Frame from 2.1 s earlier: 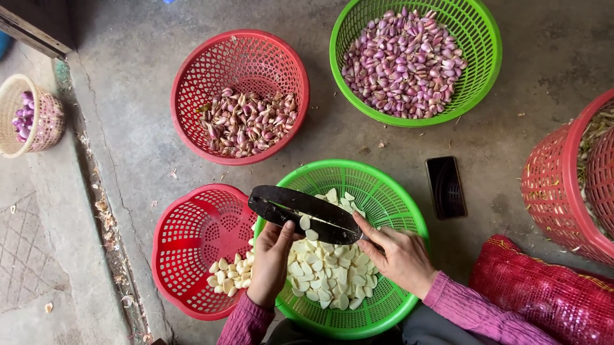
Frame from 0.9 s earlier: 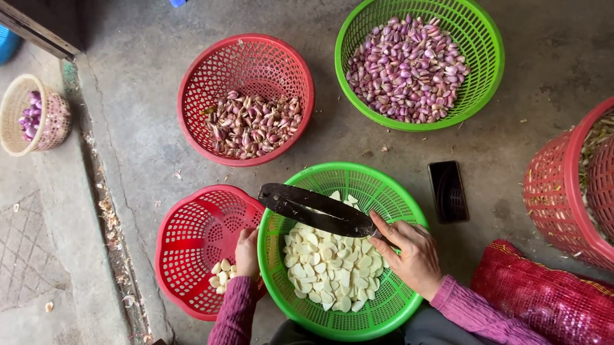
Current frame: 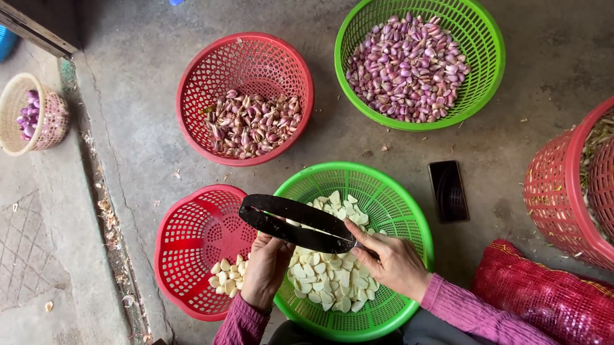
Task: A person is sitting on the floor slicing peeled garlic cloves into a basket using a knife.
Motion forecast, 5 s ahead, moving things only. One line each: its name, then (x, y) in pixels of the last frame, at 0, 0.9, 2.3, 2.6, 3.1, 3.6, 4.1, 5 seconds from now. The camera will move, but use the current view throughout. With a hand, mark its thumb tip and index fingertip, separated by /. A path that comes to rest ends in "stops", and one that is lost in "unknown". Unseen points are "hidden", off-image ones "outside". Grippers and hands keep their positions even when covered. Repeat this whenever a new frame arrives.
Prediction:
black slotted slicing knife: (298, 224) (305, 227) (312, 218) (307, 226) (316, 212) (319, 206) (318, 209) (300, 222)
peeled garlic clove: (280, 222) (283, 221) (314, 236) hidden hidden hidden hidden hidden
left hand: (285, 232)/(284, 222) (288, 223)/(293, 218) (319, 240)/(322, 239) (327, 246)/(328, 237) (231, 259)/(225, 258) (245, 232)/(245, 230) (257, 244)/(257, 240) (285, 222)/(288, 214)
right hand: (354, 249)/(347, 221) (361, 251)/(354, 225) (369, 241)/(364, 216) (369, 244)/(362, 222) (373, 239)/(369, 215) (371, 244)/(371, 215) (369, 247)/(369, 216) (355, 250)/(349, 222)

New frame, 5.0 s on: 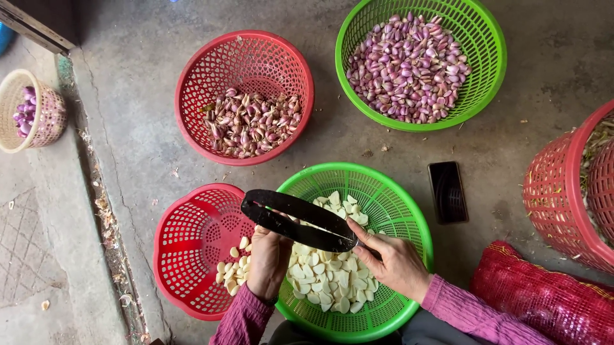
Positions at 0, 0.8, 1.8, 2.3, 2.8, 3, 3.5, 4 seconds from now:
black slotted slicing knife: (300, 221) (311, 214) (310, 221) (317, 208) (298, 224) (293, 226) (302, 220) (305, 222)
peeled garlic clove: (281, 218) (294, 213) (303, 229) hidden hidden hidden hidden hidden
peeled garlic clove: hidden hidden hidden hidden (245, 218) (277, 222) (292, 221) (292, 220)
left hand: (285, 221)/(289, 213) (275, 215)/(299, 204) (293, 221)/(308, 233) (247, 239)/(248, 234) (234, 224)/(235, 213) (270, 226)/(269, 222) (289, 227)/(292, 219) (288, 225)/(290, 219)
right hand: (356, 249)/(350, 221) (363, 243)/(358, 216) (369, 242)/(367, 216) (372, 243)/(374, 223) (353, 249)/(347, 223) (351, 249)/(344, 220) (358, 248)/(351, 220) (360, 250)/(352, 225)

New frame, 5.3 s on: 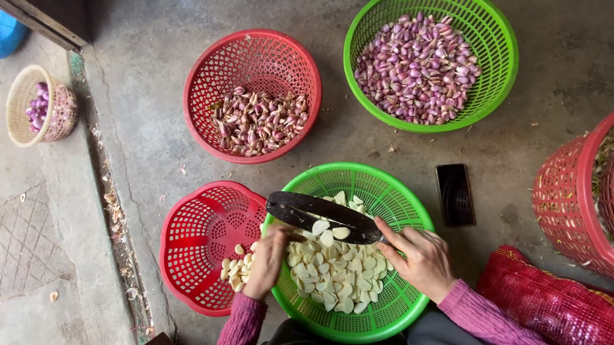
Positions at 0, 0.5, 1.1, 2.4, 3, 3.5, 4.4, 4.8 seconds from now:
black slotted slicing knife: (324, 218) (319, 220) (305, 220) (314, 221) (316, 211) (309, 226) (323, 193) (311, 212)
peeled garlic clove: hidden hidden (290, 217) (304, 226) (314, 227) hidden hidden hidden
left hand: (281, 232)/(299, 231) (239, 241)/(234, 239) (284, 222)/(287, 215) (277, 218)/(290, 211) (294, 222)/(310, 234) (330, 237)/(337, 228) (256, 250)/(255, 242) (239, 233)/(238, 221)
right hand: (382, 243)/(378, 219) (374, 249)/(371, 222) (360, 249)/(353, 221) (367, 249)/(363, 222) (376, 239)/(372, 217) (372, 245)/(365, 225) (371, 241)/(369, 226) (363, 249)/(362, 227)

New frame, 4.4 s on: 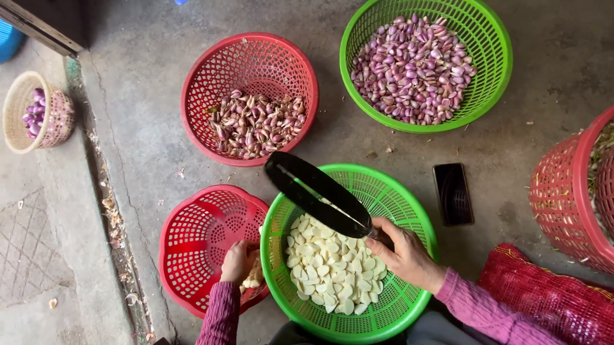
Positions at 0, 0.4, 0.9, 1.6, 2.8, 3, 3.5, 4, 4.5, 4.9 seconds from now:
black slotted slicing knife: (319, 196) (308, 215) (300, 226) (310, 217) (308, 220) (314, 218) (312, 215) (302, 220) (304, 219) (309, 215)
peeled garlic clove: hidden (239, 230) (280, 220) (303, 226) hidden hidden hidden hidden hidden hidden
left hand: (254, 254)/(253, 246) (237, 237)/(235, 225) (292, 233)/(289, 226) (290, 227)/(300, 216) (336, 262)/(338, 250) (227, 233)/(225, 231) (242, 232)/(242, 227) (281, 225)/(287, 217) (291, 229)/(294, 225) (280, 221)/(282, 235)
right hand: (368, 243)/(366, 228) (360, 251)/(358, 230) (355, 252)/(350, 221) (361, 244)/(358, 214) (369, 240)/(362, 218) (371, 241)/(366, 217) (366, 242)/(362, 213) (356, 247)/(348, 223) (361, 246)/(351, 223) (361, 245)/(353, 221)

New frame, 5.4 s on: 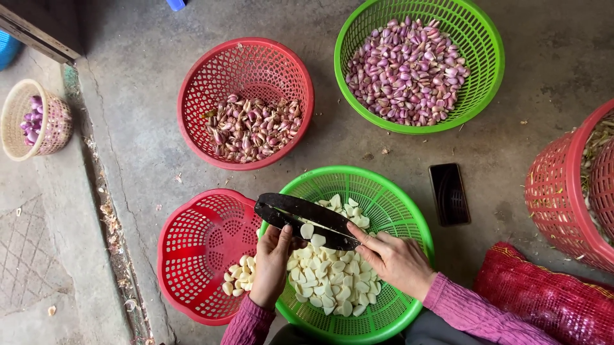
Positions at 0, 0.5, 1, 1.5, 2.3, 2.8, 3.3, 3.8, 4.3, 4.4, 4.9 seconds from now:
black slotted slicing knife: (309, 221) (309, 226) (318, 216) (315, 220) (298, 223) (304, 229) (310, 220) (310, 223) (319, 215) (317, 215) (294, 224)
peeled garlic clove: hidden hidden hidden hidden (282, 222) (282, 224) (299, 230) (300, 230) hidden hidden hidden
left hand: (288, 228)/(297, 220) (282, 228)/(281, 237) (278, 241)/(281, 235) (258, 245)/(262, 236) (282, 228)/(286, 220) (281, 223)/(281, 219) (290, 229)/(296, 218) (288, 228)/(294, 223) (243, 234)/(233, 240) (244, 242)/(239, 241) (259, 227)/(262, 216)
right hand: (360, 247)/(351, 225) (360, 249)/(352, 228) (371, 243)/(369, 214) (368, 245)/(364, 216) (352, 249)/(346, 223) (359, 253)/(352, 227) (361, 247)/(355, 220) (363, 246)/(358, 222) (370, 244)/(366, 215) (369, 244)/(365, 216) (348, 251)/(340, 224)

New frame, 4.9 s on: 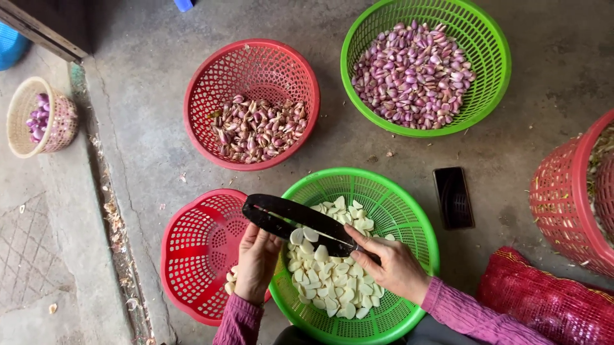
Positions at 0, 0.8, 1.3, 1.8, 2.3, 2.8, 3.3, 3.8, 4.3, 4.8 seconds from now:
black slotted slicing knife: (300, 225) (308, 220) (316, 209) (316, 220) (316, 228) (320, 221) (328, 204) (318, 184) (309, 221) (303, 239)
peeled garlic clove: (273, 217) (295, 218) (315, 230) (305, 221) (301, 230) (309, 235) hidden hidden hidden hidden
peeled garlic clove: hidden hidden hidden hidden hidden hidden hidden hidden (260, 230) (278, 236)
left hand: (265, 227)/(268, 216) (289, 225)/(292, 215) (308, 235)/(312, 225) (292, 227)/(301, 214) (279, 222)/(293, 217) (295, 232)/(304, 246) (257, 259)/(260, 248) (259, 262)/(255, 261) (258, 240)/(258, 224) (279, 236)/(280, 228)
right hand: (354, 253)/(346, 227) (360, 250)/(353, 223) (367, 242)/(361, 217) (366, 248)/(360, 223) (365, 255)/(358, 229) (373, 245)/(371, 219) (389, 227)/(370, 213) (375, 239)/(375, 208) (361, 251)/(355, 221) (359, 259)/(350, 234)

